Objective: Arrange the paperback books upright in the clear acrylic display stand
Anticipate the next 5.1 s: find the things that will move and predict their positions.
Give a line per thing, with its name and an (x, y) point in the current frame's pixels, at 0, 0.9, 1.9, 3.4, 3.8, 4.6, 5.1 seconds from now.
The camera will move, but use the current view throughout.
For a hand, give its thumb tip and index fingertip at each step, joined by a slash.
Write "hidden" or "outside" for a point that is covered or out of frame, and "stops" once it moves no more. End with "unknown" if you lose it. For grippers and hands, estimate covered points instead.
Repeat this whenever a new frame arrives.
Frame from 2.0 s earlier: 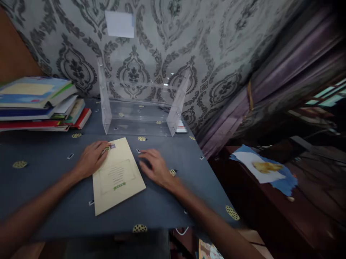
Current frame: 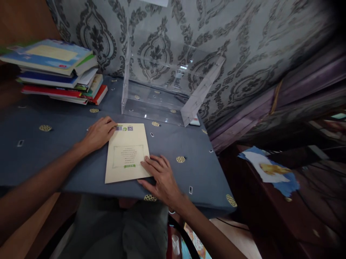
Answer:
cream and green paperback book: (129, 150) (124, 183) (132, 132) (136, 144) (135, 144) (117, 147) (119, 146)
left hand: (114, 128)/(117, 127) (103, 160)/(117, 152) (117, 111)/(122, 119) (120, 126)/(122, 117) (120, 125)/(122, 118) (114, 127)/(123, 122) (138, 136)/(150, 135)
right hand: (139, 179)/(139, 163) (154, 202)/(142, 193) (149, 122)/(145, 127) (126, 129)/(121, 122) (149, 127)/(143, 123) (150, 128)/(145, 124) (154, 129)/(148, 125)

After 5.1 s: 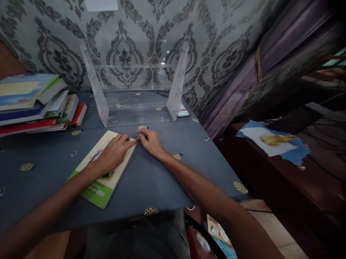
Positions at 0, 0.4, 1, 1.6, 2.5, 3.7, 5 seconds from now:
cream and green paperback book: (105, 165) (106, 165) (106, 164) (106, 162) (113, 147) stops
left hand: (124, 147)/(138, 142) (124, 148)/(137, 145) (116, 169)/(128, 160) (104, 197)/(114, 174) (129, 174)/(130, 153) (101, 151)/(108, 144) (114, 134)/(118, 129)
right hand: (140, 135)/(133, 133) (140, 136)/(133, 133) (140, 136)/(133, 134) (137, 137)/(131, 136) (132, 139)/(127, 138) (98, 190)/(95, 187) (132, 142)/(128, 138)

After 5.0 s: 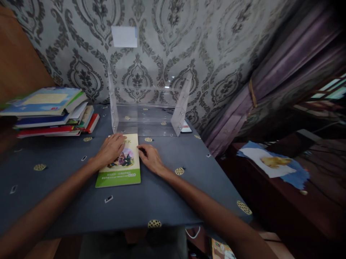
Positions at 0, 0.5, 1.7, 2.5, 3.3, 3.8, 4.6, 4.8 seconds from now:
cream and green paperback book: (120, 158) (119, 159) (117, 173) (109, 176) (110, 176) (111, 175) (110, 176) (110, 179)
left hand: (123, 143)/(126, 139) (127, 139)/(128, 139) (141, 159)/(136, 150) (134, 157)/(131, 158) (124, 148)/(118, 143) (118, 140)/(112, 144) (117, 139)/(115, 146) (121, 144)/(119, 143)
right hand: (139, 152)/(135, 148) (142, 150)/(138, 147) (148, 149)/(141, 145) (148, 149)/(142, 144) (147, 150)/(141, 145) (138, 155)/(138, 149) stops

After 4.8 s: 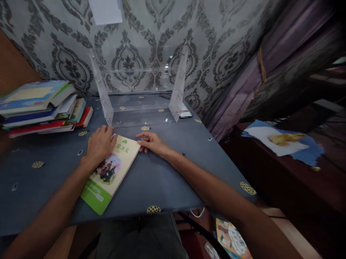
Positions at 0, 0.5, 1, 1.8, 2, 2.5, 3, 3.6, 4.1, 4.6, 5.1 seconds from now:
cream and green paperback book: (109, 170) (108, 169) (109, 167) (113, 161) (116, 156) (113, 154) (112, 152) (113, 150) (112, 150) (115, 152) (114, 153)
left hand: (117, 135)/(115, 134) (136, 151)/(132, 147) (135, 149)/(132, 146) (112, 168)/(113, 153) (116, 159)/(115, 147) (118, 150)/(115, 142) (120, 178)/(124, 164) (115, 173)/(124, 163) (116, 173)/(124, 163) (111, 156)/(110, 146) (108, 152)/(111, 146)
right hand: (136, 142)/(136, 139) (139, 136)/(138, 137) (138, 137)/(138, 137) (128, 133)/(133, 128) (127, 126)/(132, 124) (119, 160)/(124, 153) (124, 152)/(125, 150) (126, 151)/(126, 149) (123, 153)/(127, 149) (122, 155)/(127, 149) (123, 177)/(129, 181)

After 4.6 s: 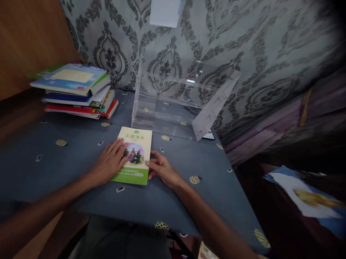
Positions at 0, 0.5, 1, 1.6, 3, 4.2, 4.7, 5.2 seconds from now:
cream and green paperback book: (132, 154) (130, 154) (129, 155) (128, 155) (134, 153) (150, 150) (158, 146) (176, 138)
left hand: (127, 156)/(127, 145) (126, 152)/(128, 146) (126, 142)/(127, 136) (126, 138)/(128, 134) unknown
right hand: (143, 162)/(144, 154) (136, 182)/(139, 187) (140, 144)/(141, 139) (137, 147)/(143, 135) (145, 152)/(147, 143) (169, 151)/(162, 149) (181, 150)/(175, 147) (198, 145)/(192, 137)

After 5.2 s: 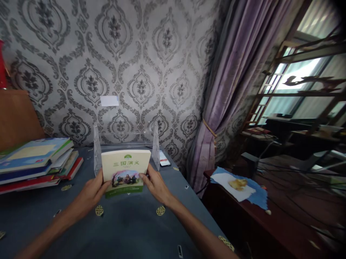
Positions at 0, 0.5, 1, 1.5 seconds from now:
cream and green paperback book: (125, 175) (134, 169) (131, 176) (130, 173)
left hand: (111, 181)/(112, 170) (122, 175)/(122, 167) (121, 181)/(121, 174) (122, 178)/(120, 172)
right hand: (140, 174)/(138, 170) (147, 169)/(146, 164) (145, 173)/(143, 169) (143, 170)/(142, 167)

